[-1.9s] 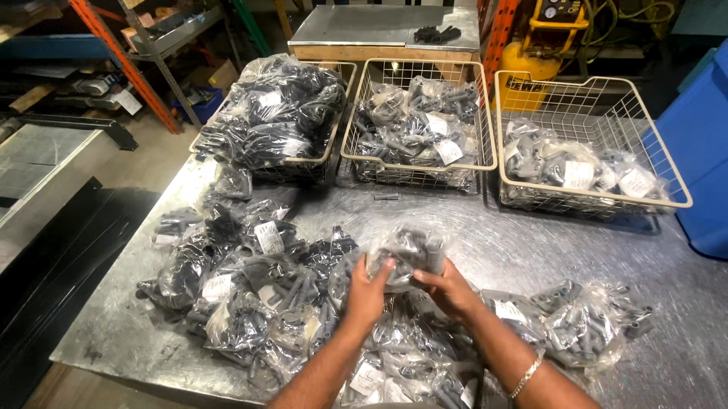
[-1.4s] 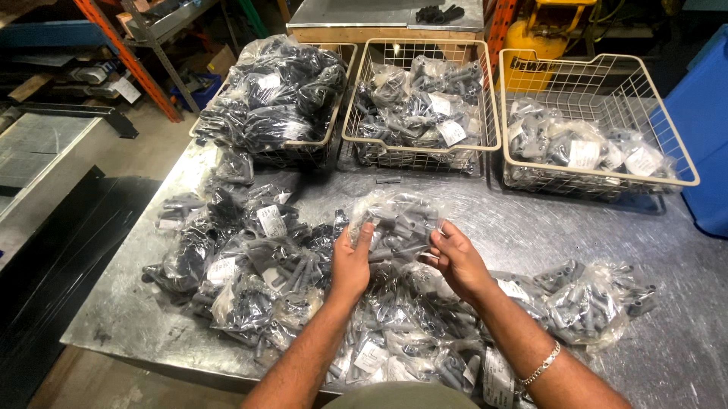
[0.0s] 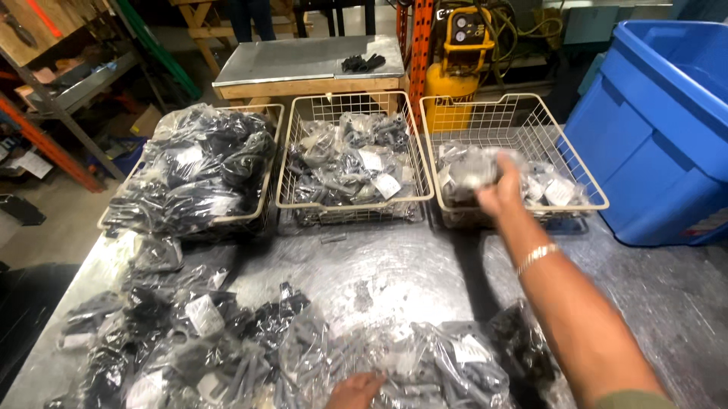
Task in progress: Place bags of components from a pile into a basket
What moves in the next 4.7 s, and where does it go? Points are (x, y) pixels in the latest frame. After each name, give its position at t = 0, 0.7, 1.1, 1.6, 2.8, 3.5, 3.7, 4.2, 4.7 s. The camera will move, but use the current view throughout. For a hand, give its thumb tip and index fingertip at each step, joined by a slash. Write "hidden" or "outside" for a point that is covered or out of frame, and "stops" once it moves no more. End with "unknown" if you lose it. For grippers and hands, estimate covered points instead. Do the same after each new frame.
clear bag of gray fittings: (475, 170) (465, 154) (465, 154) (465, 154) (465, 154) (465, 154) (465, 154) (465, 154) hidden
labeled bag of gray fittings: hidden (350, 307) (350, 307) (301, 335) (321, 311) (325, 320) (334, 324) (458, 196) (464, 151)
left hand: outside/(386, 370) (361, 387)/(344, 353) (303, 400)/(291, 376) (270, 395)/(259, 372) (277, 310)/(289, 300) (304, 332)/(293, 303) (308, 332)/(305, 305) (354, 403)/(355, 375) outside/(358, 365)
right hand: (494, 155)/(486, 154) (383, 273)/(380, 268) (337, 339)/(339, 323) (301, 332)/(312, 324) (320, 312)/(330, 290) (305, 313)/(317, 291) (323, 309)/(330, 298) (456, 191)/(456, 183) (409, 246)/(404, 246)

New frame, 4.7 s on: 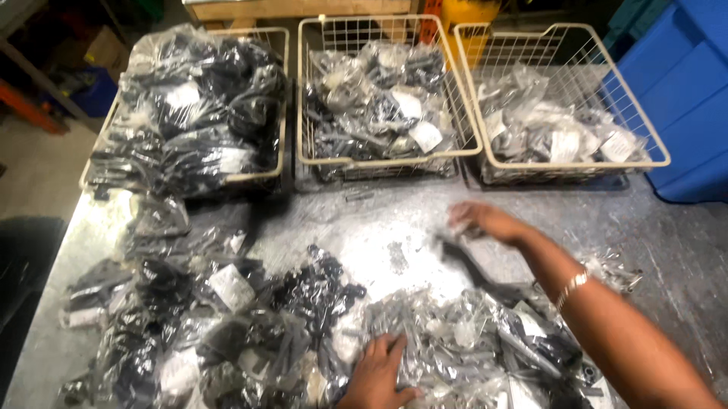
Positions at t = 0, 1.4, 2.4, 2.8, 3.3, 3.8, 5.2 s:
labeled bag of gray connectors: (93, 295) (93, 295) (93, 295) (93, 295) (93, 295) (93, 295) (150, 218)
labeled bag of gray tee fittings: hidden (614, 276) (605, 291) (606, 271) stops
clear bag of gray tubes: hidden hidden (474, 258) (474, 258) (448, 245) stops
bag of gray parts with large label: outside outside outside outside (344, 371) (371, 376) (371, 376)
small bag of gray fittings: hidden (556, 364) (556, 364) (494, 330) (458, 320) stops
labeled bag of black parts: (227, 284) (227, 284) (227, 284) (227, 284) (272, 233) stops
clear bag of black fittings: (134, 358) (134, 358) (137, 360) (148, 349) (219, 289) (208, 283) (208, 283)
pile of bagged components: (421, 335) (413, 297) (387, 259) (381, 259) (382, 258) (377, 268) (377, 268)
left hand: (420, 391)/(407, 333) (403, 352)/(392, 319) (187, 381)/(119, 389) (175, 375)/(105, 404) (305, 328)/(269, 324) (177, 304)/(166, 305) (159, 216)/(110, 224)
right hand: (463, 208)/(454, 207) (438, 355)/(452, 314) (584, 327)/(630, 321) (514, 296)/(572, 287) (475, 288)/(527, 276) (490, 294)/(526, 279) (499, 326)/(535, 307)

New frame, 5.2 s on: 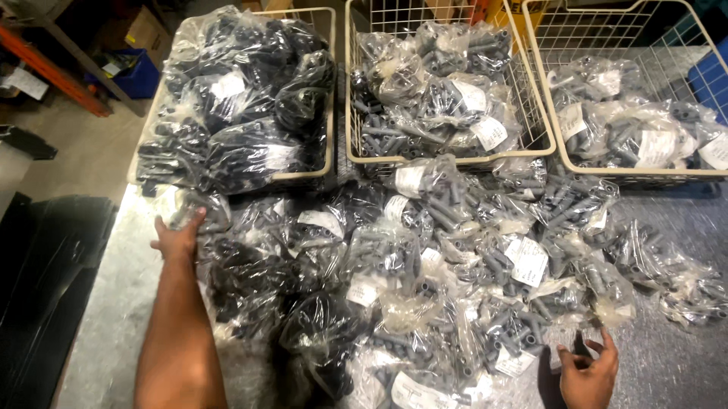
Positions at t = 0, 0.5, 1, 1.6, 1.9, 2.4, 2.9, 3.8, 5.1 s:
labeled bag of gray connectors: (196, 212) (227, 215) (270, 238) (449, 211) (447, 241) (438, 230) stops
labeled bag of gray tee fittings: (694, 293) (694, 293) (694, 293) (694, 293) (695, 297) (686, 292) (661, 310) (470, 271) (485, 317)
left hand: (205, 211)/(158, 218) (214, 220)/(200, 225) (262, 249)/(240, 233) (468, 216)/(450, 182) (454, 250)/(454, 219) (433, 328)/(425, 297) (337, 369)/(308, 338) (425, 364)/(422, 337) (462, 341)/(449, 323)
right hand: (560, 347)/(605, 331) (549, 343)/(589, 325) (553, 344)/(590, 323) (624, 354)/(643, 344) (692, 298)/outside (626, 286)/(647, 268) (685, 289)/(680, 307) (489, 293)/(501, 292) (514, 332)/(509, 311)

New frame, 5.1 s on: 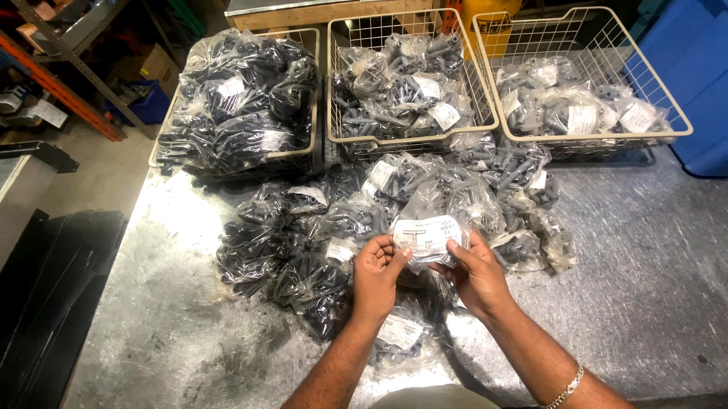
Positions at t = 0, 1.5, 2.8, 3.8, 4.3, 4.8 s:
labeled bag of gray connectors: (398, 180) (398, 180) (404, 186) (378, 236) (387, 237) (413, 146)
labeled bag of gray tee fittings: (430, 233) (433, 241) (414, 52) stops
left hand: (411, 249)/(402, 240) (406, 300)/(385, 265) (389, 276)/(385, 260) (366, 254)/(368, 250) (374, 255)/(376, 244) (392, 283)/(382, 263)
right hand: (451, 240)/(450, 229) (448, 228)/(439, 230) (427, 190)/(423, 170) (404, 250)/(403, 236) (403, 250)/(410, 226) (419, 154)/(421, 150)

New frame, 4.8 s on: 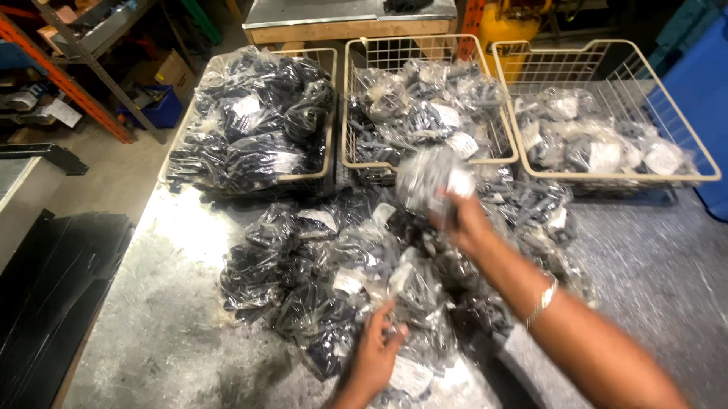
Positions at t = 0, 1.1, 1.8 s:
labeled bag of gray connectors: (432, 184) (423, 90) (423, 90)
clear bag of gray tubes: hidden (484, 256) (447, 301)
left hand: (403, 326)/(393, 301) (430, 333)/(417, 299) (414, 292)/(411, 278)
right hand: (437, 191)/(439, 185) (490, 285)/(500, 257) (465, 280)/(448, 261)

